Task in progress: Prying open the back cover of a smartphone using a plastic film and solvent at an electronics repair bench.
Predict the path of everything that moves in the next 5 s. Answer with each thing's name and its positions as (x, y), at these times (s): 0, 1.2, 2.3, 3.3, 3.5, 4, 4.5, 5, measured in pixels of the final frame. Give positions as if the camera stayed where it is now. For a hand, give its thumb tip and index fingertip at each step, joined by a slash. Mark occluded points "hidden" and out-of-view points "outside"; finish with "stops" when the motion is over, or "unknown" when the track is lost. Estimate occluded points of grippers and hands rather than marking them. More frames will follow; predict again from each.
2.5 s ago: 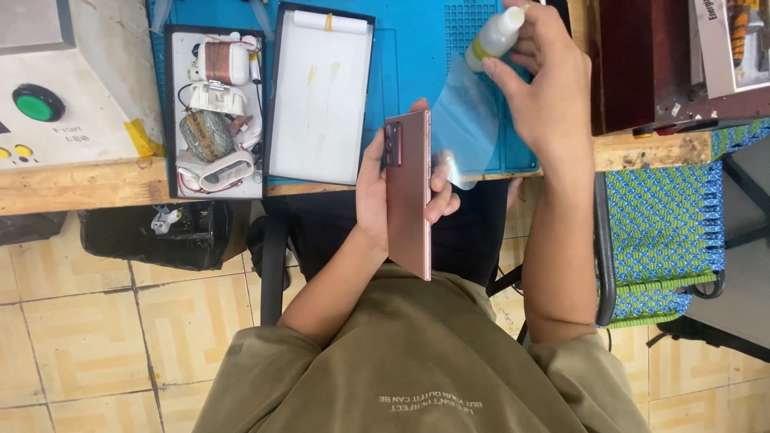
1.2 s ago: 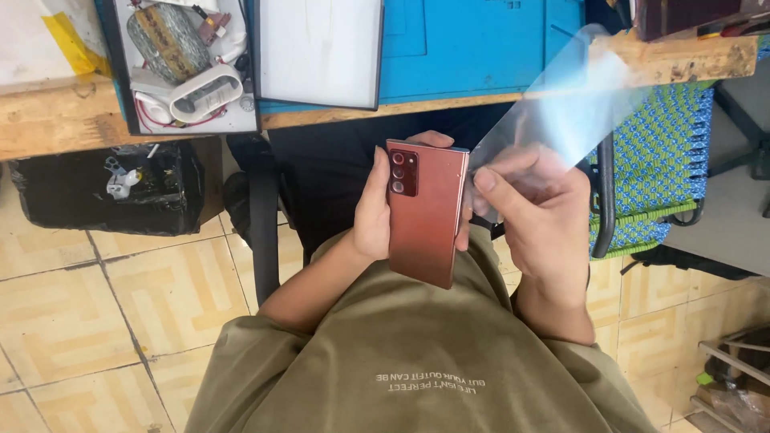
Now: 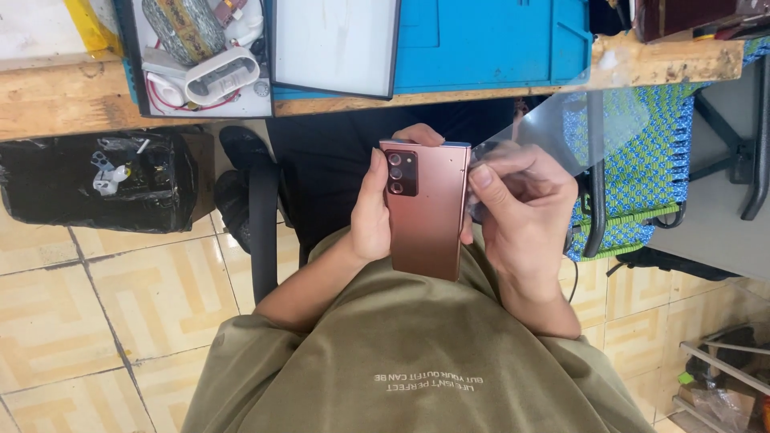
bronze smartphone: (425, 210) (475, 149) (490, 118) (498, 112) (498, 117) (501, 118) (507, 112) (493, 126)
clear plastic film: (563, 138) (607, 62) (646, 78) (652, 66) (653, 42) (633, 42) (629, 55) (637, 80)
left hand: (379, 146)/(438, 136) (428, 83)/(488, 77) (440, 59)/(492, 59) (452, 59)/(507, 56) (447, 67)/(503, 60) (453, 64)/(510, 59) (457, 56)/(523, 54) (437, 66)/(493, 62)
right hand: (477, 167)/(480, 176) (533, 101)/(535, 107) (548, 53)/(546, 65) (553, 49)/(551, 67) (554, 56)/(550, 75) (552, 75)/(549, 83) (538, 90)/(544, 80) (535, 97)/(542, 84)

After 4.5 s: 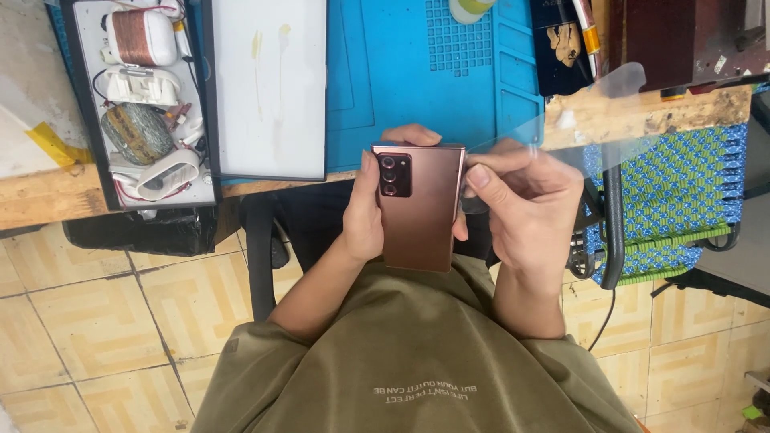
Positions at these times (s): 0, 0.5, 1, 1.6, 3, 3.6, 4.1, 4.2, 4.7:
clear plastic film: (559, 138) (568, 164) (559, 138) (565, 140) (558, 127) (553, 126) stops
right hand: (470, 170)/(476, 159) (467, 176)/(473, 164) (460, 164)/(472, 152) (474, 144)/(479, 151) (471, 149)/(484, 147) (471, 142)/(482, 146) (473, 136)/(482, 141) (471, 136)/(482, 140) (475, 143)/(487, 145)

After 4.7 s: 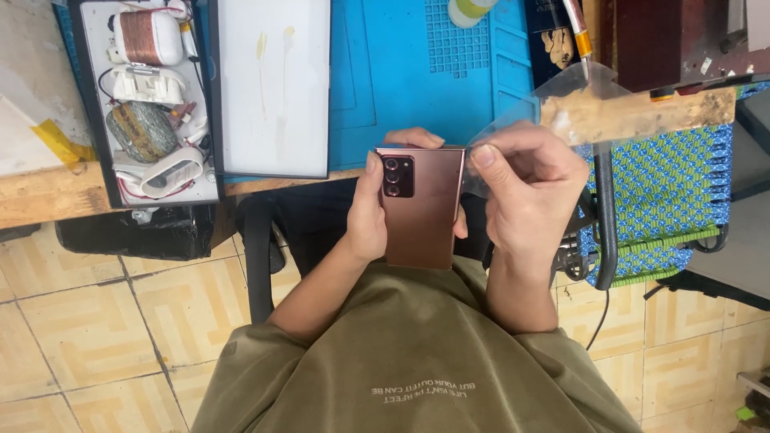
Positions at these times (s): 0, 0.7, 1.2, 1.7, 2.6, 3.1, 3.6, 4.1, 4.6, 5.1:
bronze smartphone: (420, 207) (407, 214) (391, 211) (396, 210) (396, 210) (396, 210) (396, 212) (396, 212) (394, 208) (402, 214)
clear plastic film: (547, 120) (545, 108) (443, 97) (443, 94) (445, 85) (444, 87) (446, 89) (447, 89) (446, 90) (481, 111)
small solvent squeeze bottle with yellow tape: (472, 10) (472, 10) (472, 10) (489, 221) (487, 221) (531, 205) (521, 195) (552, 146) (491, 1) (478, 21)
left hand: (376, 155)/(435, 146) (356, 156)/(419, 143) (345, 140)/(406, 108) (348, 142)/(408, 126) (347, 141)/(409, 125) (348, 142)/(411, 126) (347, 143)/(411, 127) (350, 143)/(412, 123) (349, 138)/(404, 116) (363, 143)/(426, 132)
right hand: (475, 141)/(485, 142) (469, 128)/(464, 131) (463, 16)/outside (480, 222)/(498, 170) (469, 219)/(472, 169) (523, 185)/(517, 165) (508, 171)/(506, 154) (539, 144)/(552, 86) (481, 18)/outside (475, 170)/(466, 151)

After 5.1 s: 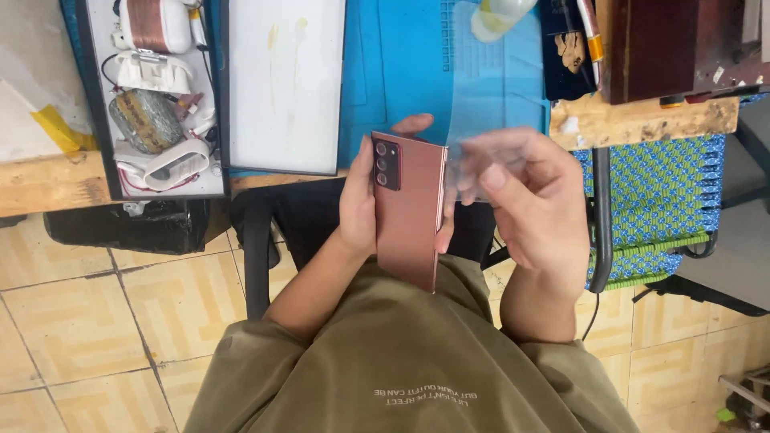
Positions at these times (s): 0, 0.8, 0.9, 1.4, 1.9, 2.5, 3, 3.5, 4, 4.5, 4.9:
clear plastic film: (493, 108) (523, 86) (525, 86) (525, 81) (522, 78) (522, 75) (520, 74) (490, 77) (534, 79) stops
right hand: (486, 168)/(476, 148) (457, 155)/(467, 162) (456, 154)/(465, 161) (454, 146)/(467, 149) (458, 146)/(468, 144) (458, 137)/(467, 139) (462, 134)/(471, 138) (457, 132)/(470, 133) (465, 143)/(477, 146) (468, 133)/(479, 137) (468, 134)/(479, 140)

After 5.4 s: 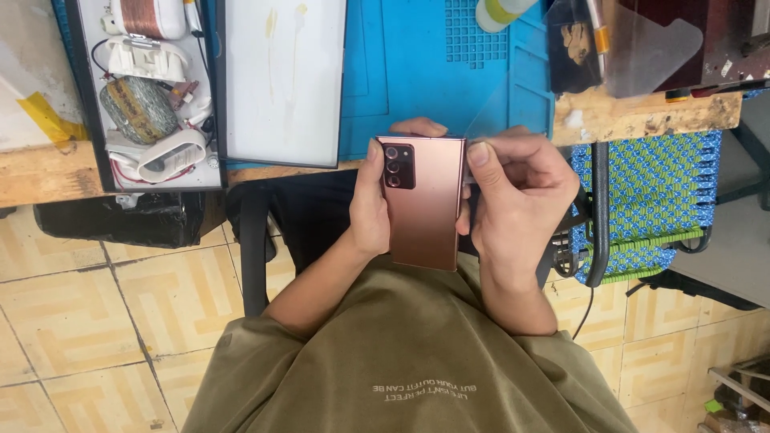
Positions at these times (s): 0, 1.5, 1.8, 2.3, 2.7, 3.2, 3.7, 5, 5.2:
clear plastic film: (577, 90) (552, 74) (564, 80) (540, 72) (565, 80) (561, 80) (551, 69) (507, 83) (526, 81)
right hand: (476, 144)/(480, 150) (474, 132)/(479, 146) (475, 135)/(479, 147) (472, 130)/(483, 136) (473, 136)/(479, 148) (474, 136)/(478, 150) (478, 128)/(478, 129) (464, 116)/(477, 118) (466, 119)/(477, 123)

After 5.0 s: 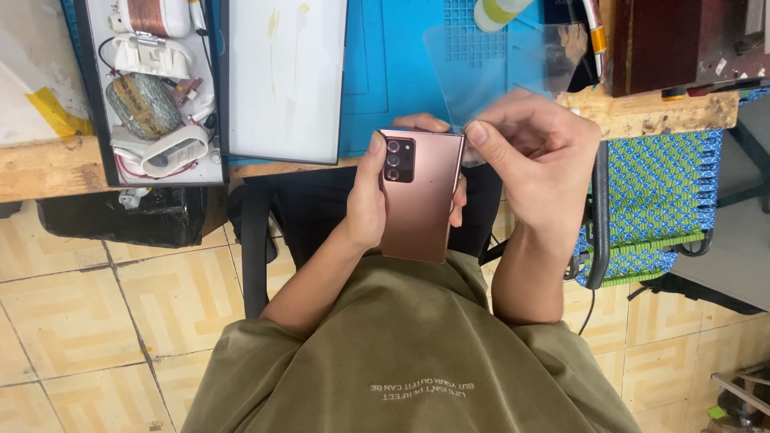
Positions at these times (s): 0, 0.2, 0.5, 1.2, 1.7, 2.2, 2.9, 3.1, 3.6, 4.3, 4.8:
clear plastic film: (503, 84) (522, 82) (522, 79) (500, 73) (519, 68) (451, 80) (448, 64) stops
small solvent squeeze bottle with yellow tape: (498, 11) (498, 11) (498, 11) (498, 11) (498, 11) (498, 11) (535, 213) (510, 214) (504, 206) (503, 204) (533, 192)
left hand: (373, 141)/(441, 132) (375, 141)/(442, 131) (374, 139)/(442, 131) (373, 139)/(442, 132) (374, 139)/(441, 129) (358, 141)/(409, 120) (354, 134)/(409, 111) stops
right hand: (461, 117)/(474, 118) (463, 120)/(474, 123) (463, 120)/(474, 127) (463, 119)/(475, 125) (471, 119)/(478, 124) (541, 44)/outside (525, 210)/(538, 162) (491, 209)/(500, 168) (485, 199)/(495, 165) (485, 195)/(494, 163) (515, 187)/(530, 137)

